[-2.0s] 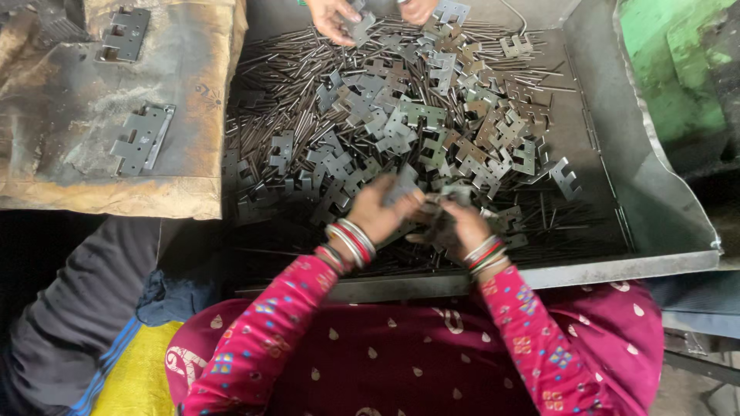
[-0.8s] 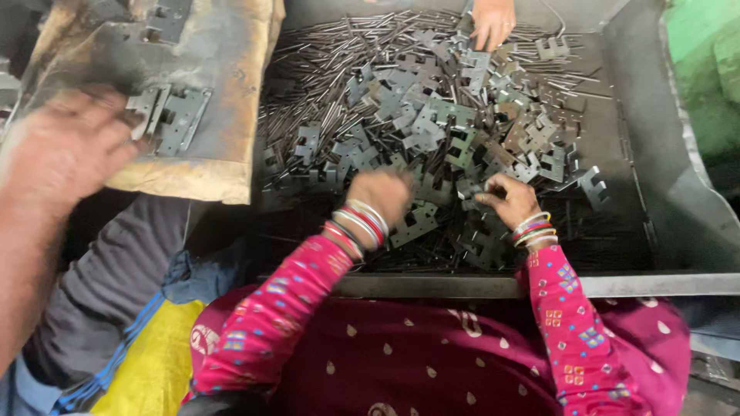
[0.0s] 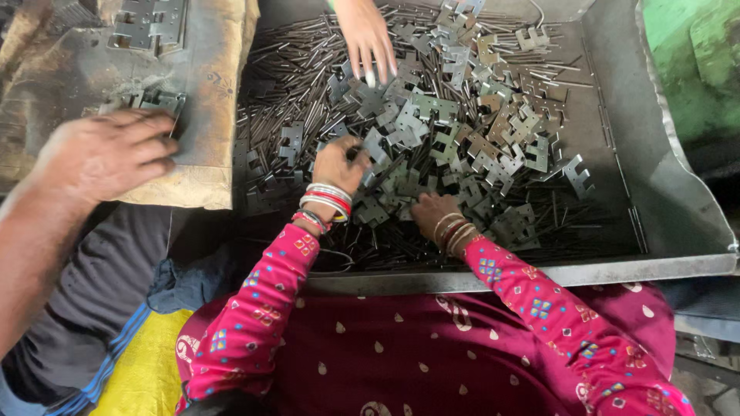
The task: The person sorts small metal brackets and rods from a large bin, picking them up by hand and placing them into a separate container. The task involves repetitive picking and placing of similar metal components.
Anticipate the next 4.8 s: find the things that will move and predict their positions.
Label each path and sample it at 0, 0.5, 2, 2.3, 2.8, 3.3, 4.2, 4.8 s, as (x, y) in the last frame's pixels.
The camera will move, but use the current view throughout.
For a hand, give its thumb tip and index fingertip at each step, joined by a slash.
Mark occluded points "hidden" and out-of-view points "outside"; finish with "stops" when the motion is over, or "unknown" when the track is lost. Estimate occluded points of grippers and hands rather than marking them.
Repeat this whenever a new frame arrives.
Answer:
blue-gray notched hinge plate: (372, 156) (386, 148) (162, 133) stops
shiny notched hinge plate: hidden hidden (505, 181) (500, 208) (423, 168) hidden hidden hidden
silver notched hinge plate: hidden hidden hidden hidden (390, 170) (373, 118) (356, 110) (109, 126)
left hand: (365, 152)/(362, 146) (377, 139)/(383, 140) (401, 205)/(407, 186) (408, 206)/(411, 199) (371, 154)/(373, 151) (344, 134)/(359, 115) (348, 150)/(351, 127) (89, 116)/(56, 97)
right hand: (421, 217)/(421, 214) (496, 180)/(488, 179) (547, 175)/(539, 177) (537, 173)/(493, 183) (423, 168)/(423, 159) (417, 175)/(417, 171) (426, 209)/(424, 190) (428, 218)/(425, 196)

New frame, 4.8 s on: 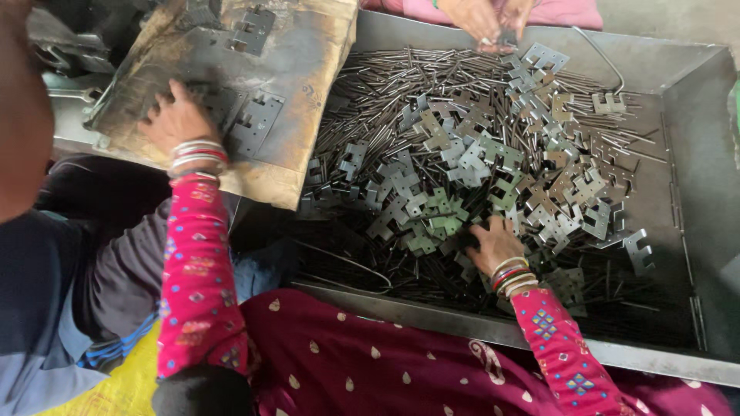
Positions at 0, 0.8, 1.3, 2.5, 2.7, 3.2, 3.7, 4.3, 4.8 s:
dark notched hinge plate: hidden (460, 219) (471, 216) (488, 229) (475, 209) (429, 150) (293, 105) (281, 107) (281, 107)
brownish notched hinge plate: hidden hidden hidden hidden hidden (508, 195) (503, 205) (538, 192) (534, 206)
left hand: (192, 96)/(172, 75) (425, 216)/(429, 209) (444, 221)/(448, 188) (468, 240)/(462, 215) (450, 222)/(450, 205) (405, 173)/(411, 156) (273, 112)/(254, 92) (445, 242)/(456, 226) (451, 231)/(452, 221)
right hand: (470, 252)/(472, 229) (527, 212)/(522, 209) (473, 220)/(478, 215) (495, 208)/(479, 206) (478, 210)/(474, 204) (535, 186)/(538, 185) (533, 191)/(527, 189) (519, 192)/(517, 194) (454, 200)/(463, 189)

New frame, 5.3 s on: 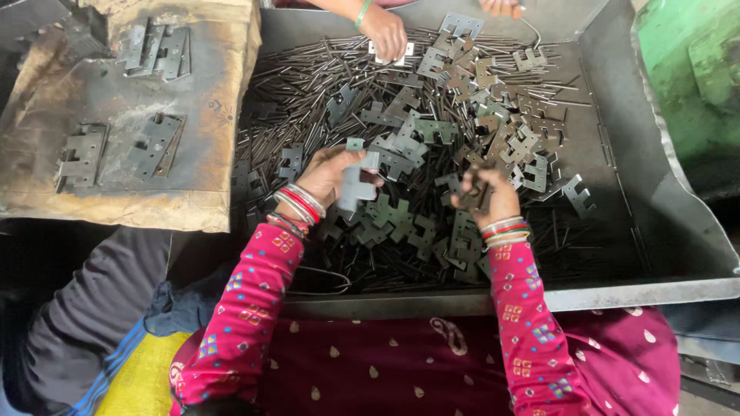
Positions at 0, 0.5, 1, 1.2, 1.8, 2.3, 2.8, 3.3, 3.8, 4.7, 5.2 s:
silver notched hinge plate: (356, 179) (405, 201) (373, 159) (233, 100) (154, 158) stops
gray notched hinge plate: hidden hidden hidden hidden (439, 182) (477, 169) (412, 187) (496, 209) (474, 190) hidden hidden
greenish notched hinge plate: hidden hidden hidden hidden hidden hidden hidden (403, 216) (397, 212) (405, 188) (204, 99)
left hand: (362, 156)/(366, 156) (403, 216)/(397, 200) (367, 166)/(380, 137) (222, 129)/(224, 125) (377, 197)/(381, 185) (400, 223)/(403, 216) (396, 218)/(397, 210) (384, 209)/(383, 200) (380, 212)/(379, 195) (400, 207)/(395, 186) (192, 122)/(191, 119)
right hand: (481, 172)/(474, 170) (431, 193)/(416, 189) (450, 186)/(466, 178) (454, 187)/(468, 179) (437, 184)/(451, 174) (458, 171)/(454, 177) (423, 191)/(414, 177) (499, 178)/(495, 182) (456, 201)/(451, 194) (421, 200)/(432, 190) (446, 205)/(464, 195)

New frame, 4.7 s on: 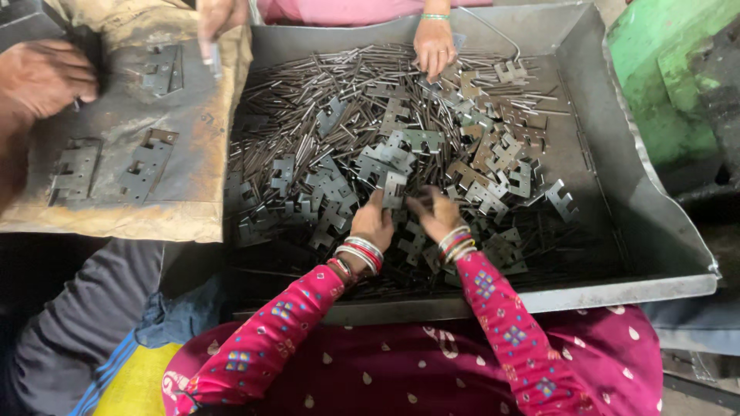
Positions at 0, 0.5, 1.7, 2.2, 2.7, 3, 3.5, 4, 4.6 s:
greenish notched hinge plate: (393, 190) (194, 102) (143, 153) (143, 153) (143, 153) (143, 153) (143, 153) hidden hidden
brownish notched hinge plate: hidden hidden (523, 206) (450, 174) (461, 173) (454, 208) hidden hidden hidden
shiny notched hinge plate: hidden hidden (392, 206) (388, 182) (369, 176) (380, 182) (290, 132) (160, 153) (160, 153)
left hand: (388, 209)/(384, 189) (182, 126)/(181, 122) (380, 213)/(382, 200) (375, 182)/(378, 178) (364, 166)/(368, 176) (377, 180)/(377, 177) (287, 159)/(286, 145) (245, 145)/(231, 130) (372, 224)/(371, 216)
right hand: (409, 202)/(421, 193) (434, 208)/(452, 198) (531, 208)/(525, 198) (437, 179)/(434, 176) (446, 178)/(449, 175) (464, 183)/(452, 184) (428, 215)/(442, 207) (443, 225)/(464, 222) (481, 189)/(474, 188)

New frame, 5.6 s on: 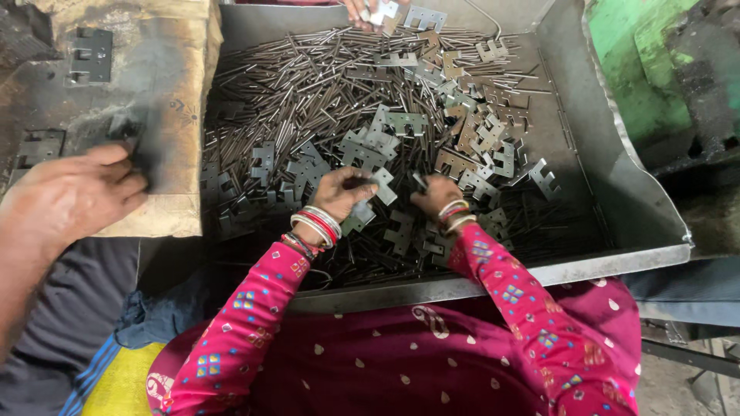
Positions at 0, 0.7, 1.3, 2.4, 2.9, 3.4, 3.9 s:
gray notched hinge plate: (368, 196) (388, 196) (316, 139) hidden hidden hidden hidden
greenish notched hinge plate: hidden hidden hidden (517, 197) (448, 207) (503, 180) hidden
gray notched hinge plate: hidden hidden hidden hidden (363, 181) (347, 171) (398, 212)
left hand: (374, 184)/(371, 175) (385, 212)/(382, 189) (305, 172)/(310, 147) (363, 224)/(363, 221) (365, 224)/(369, 202) (345, 149)/(346, 152) (398, 225)/(391, 201)
right hand: (414, 197)/(422, 191) (409, 207)/(408, 201) (436, 220)/(438, 204) (524, 171)/(514, 179) (453, 215)/(458, 205) (496, 166)/(493, 170) (413, 200)/(393, 208)

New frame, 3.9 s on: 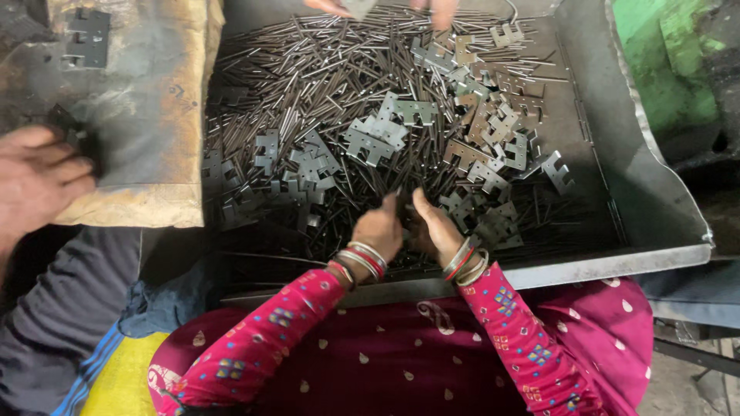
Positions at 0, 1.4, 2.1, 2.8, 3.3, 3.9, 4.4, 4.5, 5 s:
gray notched hinge plate: (402, 208) (66, 158) (66, 158) (66, 158) hidden hidden hidden hidden hidden
gray notched hinge plate: hidden (520, 185) (364, 213) hidden hidden hidden hidden hidden hidden
shiny notched hinge plate: hidden hidden (343, 163) (400, 204) (127, 123) (128, 120) hidden hidden hidden
brownish notched hinge plate: hidden hidden hidden hidden hidden (437, 202) (404, 217) (387, 215) (434, 188)
silver notched hinge plate: hidden hidden hidden hidden hidden (311, 158) (303, 153) (316, 148) (340, 153)
left hand: (402, 220)/(395, 194) (318, 195)/(316, 197) (340, 149)/(340, 146) (410, 210)/(388, 189) (122, 118)/(102, 101) (330, 188)/(326, 176) (331, 166)/(318, 152) (336, 159)/(328, 153) (339, 138)/(346, 135)
right hand: (418, 194)/(397, 201) (548, 165)/(507, 160) (383, 220)/(372, 213) (415, 188)/(385, 199) (418, 251)/(430, 236) (460, 195)/(462, 191) (411, 198)/(396, 215) (375, 225)/(385, 220) (416, 196)/(415, 193)

